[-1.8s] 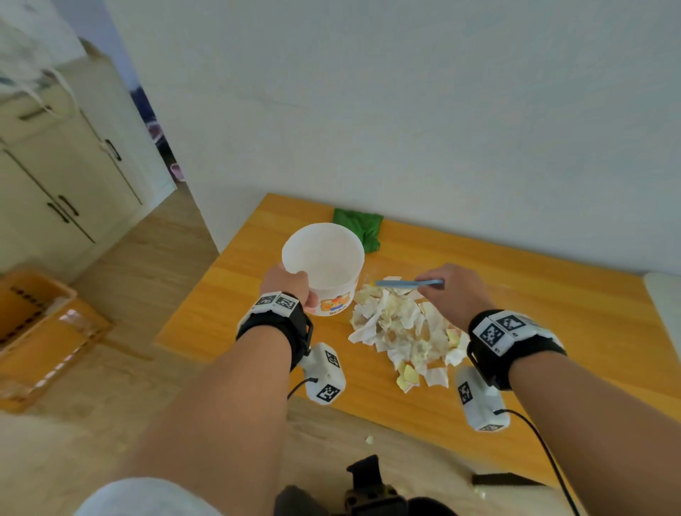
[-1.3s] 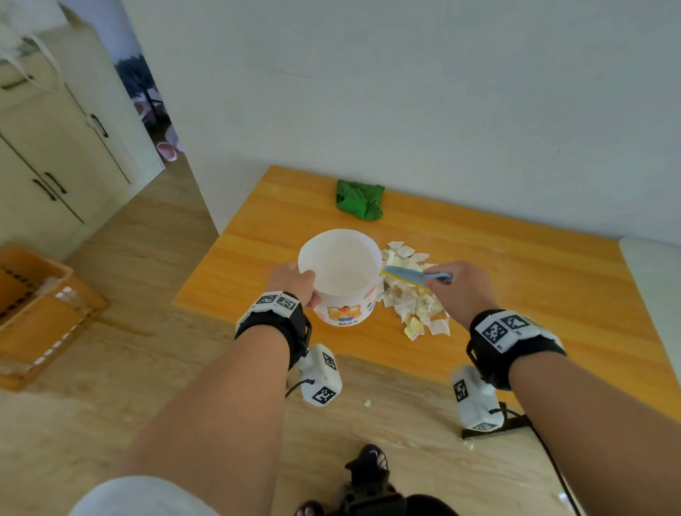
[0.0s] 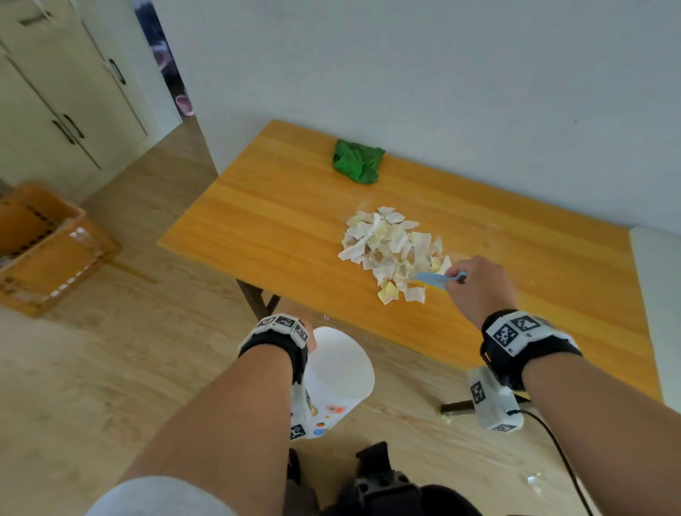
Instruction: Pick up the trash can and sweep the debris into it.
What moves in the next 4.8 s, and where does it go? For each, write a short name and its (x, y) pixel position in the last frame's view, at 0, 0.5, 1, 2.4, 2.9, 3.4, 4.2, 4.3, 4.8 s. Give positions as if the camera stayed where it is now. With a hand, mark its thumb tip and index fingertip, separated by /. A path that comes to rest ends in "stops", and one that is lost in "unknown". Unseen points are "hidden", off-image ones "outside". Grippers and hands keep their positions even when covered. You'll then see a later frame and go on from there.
small white trash can with cartoon print: (337, 379) (358, 363) (348, 356) (339, 352) (341, 352) (341, 353) (335, 351) stops
blue hand brush with yellow bristles: (435, 280) (410, 298) (380, 281) (372, 275) (397, 275) (387, 277) (377, 262) (374, 265) (377, 251)
pile of white and yellowish paper scraps: (393, 250) (393, 250) (393, 250) (393, 250) (384, 243) (381, 244) (379, 239) stops
left hand: (311, 344)/(306, 341) (325, 349)/(316, 343) (316, 336)/(312, 333) (309, 323)/(307, 322) (315, 324)/(310, 322) (321, 324)/(318, 321) (306, 323)/(304, 326) stops
right hand: (454, 279)/(444, 282) (422, 300)/(421, 310) (391, 279)/(385, 283) (381, 267)/(375, 271) (407, 271)/(403, 281) (397, 272)/(392, 277) (386, 264)/(381, 261) (384, 266)/(380, 264) (387, 254)/(384, 249)

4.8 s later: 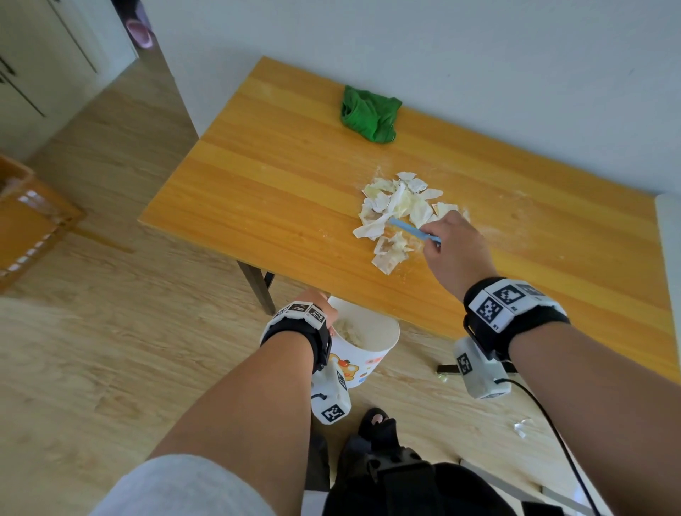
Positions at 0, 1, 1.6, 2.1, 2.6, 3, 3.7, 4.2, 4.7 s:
small white trash can with cartoon print: (362, 342) (367, 343) (380, 344) (384, 348) (389, 349) (387, 347) (391, 350) (387, 352) (370, 341)
blue hand brush with yellow bristles: (413, 231) (412, 264) (496, 245) (461, 265) (481, 238) (458, 251) (456, 274) (415, 297) (401, 248)
pile of white and yellowish paper scraps: (404, 214) (409, 207) (416, 215) (416, 216) (418, 215) (413, 215) (412, 214) (406, 208) (406, 208)
left hand: (326, 312)/(326, 311) (337, 311)/(337, 309) (344, 313)/(346, 317) (350, 315)/(352, 323) (352, 317)/(351, 318) (349, 319)/(349, 320) (356, 323)/(356, 330) (354, 318)/(350, 315) (338, 314)/(331, 305)
right hand: (427, 235)/(420, 228) (428, 254)/(420, 261) (511, 246)/(508, 263) (475, 268)/(477, 277) (498, 240)/(485, 248) (472, 254)/(470, 265) (460, 264)/(463, 279) (426, 275)/(423, 286) (413, 247)/(411, 252)

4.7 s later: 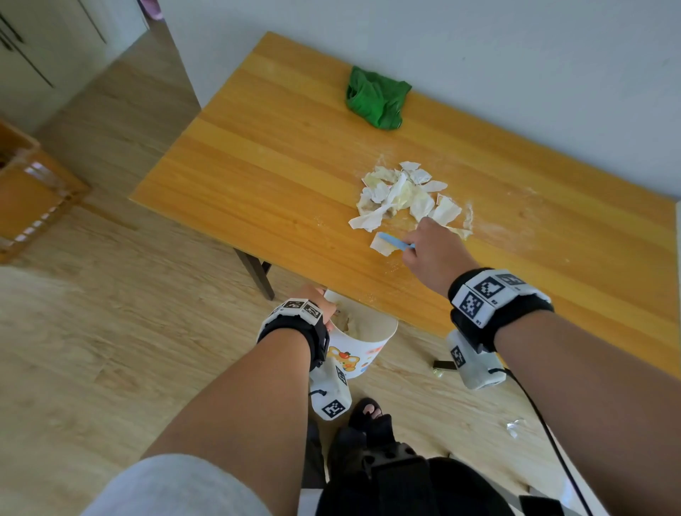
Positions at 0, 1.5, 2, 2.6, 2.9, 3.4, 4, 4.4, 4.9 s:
small white trash can with cartoon print: (360, 335) (345, 331) (350, 332) (350, 332) (348, 332) (345, 326) (341, 327) (341, 323) (326, 319)
blue hand brush with yellow bristles: (396, 243) (382, 259) (394, 239) (380, 251) (386, 273) (434, 164) (398, 171) (393, 192) (341, 202)
pile of white and yellowish paper scraps: (405, 201) (405, 201) (405, 201) (405, 201) (405, 201) (406, 202) (391, 208) (382, 231) (360, 237)
left hand: (328, 306)/(322, 296) (315, 296)/(312, 301) (320, 296)/(319, 304) (320, 300)/(319, 310) (316, 299)/(312, 304) (312, 294)/(309, 293) (310, 300)/(305, 293) (311, 293)/(308, 292) (293, 287)/(289, 282)
right hand: (408, 242)/(406, 247) (392, 256)/(391, 263) (410, 239)/(400, 245) (395, 250)/(393, 264) (394, 254)/(400, 261) (450, 165)/(444, 163) (411, 172)/(411, 181) (408, 187)/(405, 198) (351, 194)/(352, 198)

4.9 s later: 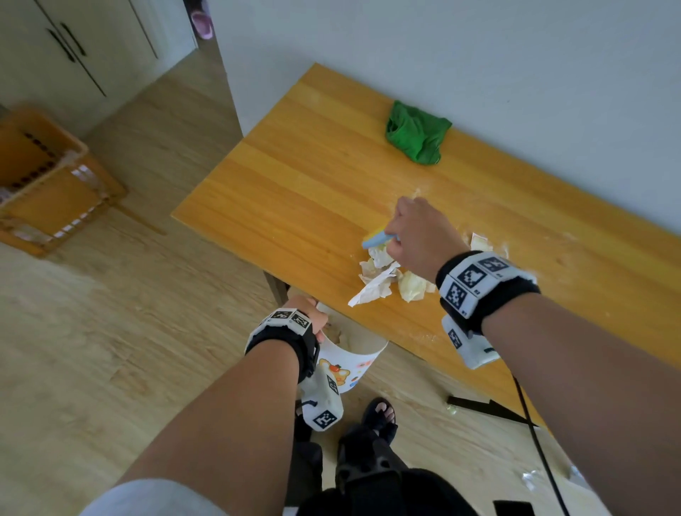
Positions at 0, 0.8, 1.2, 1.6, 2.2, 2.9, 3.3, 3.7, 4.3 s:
small white trash can with cartoon print: (349, 351) (355, 360) (356, 363) (353, 359) (348, 355) (375, 373) (352, 361) (339, 350) (340, 352)
blue hand brush with yellow bristles: (378, 238) (408, 280) (389, 304) (383, 312) (375, 279) (415, 342) (395, 287) (346, 294) (355, 295)
pile of white and yellowish paper scraps: (396, 277) (381, 303) (365, 315) (422, 269) (422, 290) stops
left hand: (320, 316)/(314, 308) (327, 321)/(322, 322) (328, 327)/(327, 335) (324, 326)/(324, 329) (322, 324)/(320, 324) (348, 347)/(348, 340) (321, 336)/(326, 333) (306, 330)/(315, 327) (304, 328)/(312, 321)
right hand: (389, 233)/(389, 235) (412, 258)/(415, 275) (403, 281)/(400, 295) (393, 292)/(390, 306) (387, 267)/(382, 275) (433, 320)/(432, 336) (411, 274)/(404, 280) (360, 295)/(359, 299) (367, 297)/(366, 305)

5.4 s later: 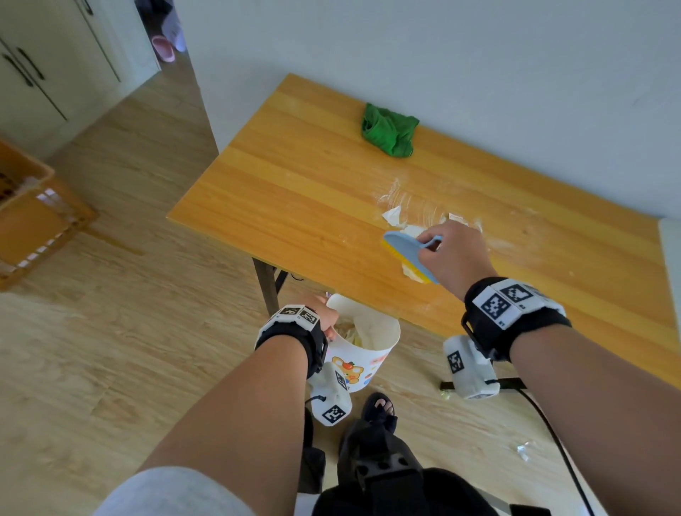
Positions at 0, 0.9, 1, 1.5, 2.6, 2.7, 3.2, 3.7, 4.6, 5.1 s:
blue hand brush with yellow bristles: (411, 255) (419, 269) (411, 276) (418, 240) (401, 243) (401, 236) (393, 242) (380, 282) (378, 289) (447, 245)
pile of white and yellowish paper scraps: (417, 231) (433, 227) (433, 228) (399, 236) (383, 246) (386, 243) (395, 245) (450, 232) stops
left hand: (329, 318)/(331, 314) (344, 312)/(347, 311) (344, 314)/(345, 310) (338, 315)/(338, 311) (329, 309)/(324, 297) (327, 311)/(322, 296) (325, 311)/(324, 301) (324, 310)/(321, 297) (329, 315)/(329, 311) (342, 317)/(336, 306)
right hand: (426, 246)/(415, 244) (431, 261)/(421, 262) (422, 267)/(411, 269) (431, 232)/(426, 228) (417, 237)/(409, 236) (416, 232)/(409, 230) (409, 241)/(398, 238) (395, 268)/(380, 272) (388, 278)/(379, 282) (461, 235)/(454, 231)

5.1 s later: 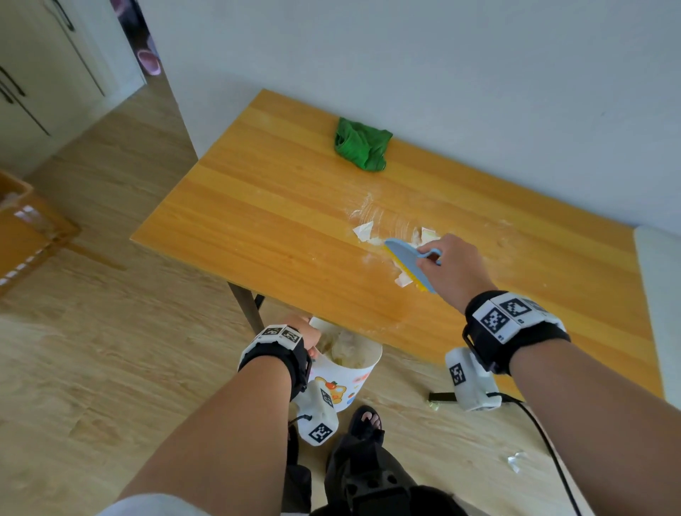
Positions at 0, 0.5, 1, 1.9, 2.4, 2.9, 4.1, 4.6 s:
small white trash can with cartoon print: (344, 365) (357, 367) (360, 367) (352, 366) (339, 360) (341, 358) (335, 359) (323, 351)
blue hand brush with yellow bristles: (411, 264) (455, 257) (421, 288) (388, 305) (374, 307) (406, 269) (361, 313) (334, 261)
pile of white and yellowish paper scraps: (424, 240) (420, 258) (399, 270) (388, 257) (388, 257) (385, 263) (325, 312) (319, 295)
left hand: (312, 336)/(308, 324) (320, 337)/(316, 322) (324, 334)/(319, 331) (318, 332)/(317, 327) (302, 327)/(298, 318) (305, 329)/(301, 319) (302, 329)/(306, 326) (286, 327)/(290, 320)
right hand: (424, 253)/(418, 249) (470, 264)/(467, 276) (438, 289)/(429, 292) (401, 300)/(399, 305) (378, 291)/(366, 300) (415, 266)/(411, 271) (361, 296)/(361, 300) (345, 258)/(339, 257)

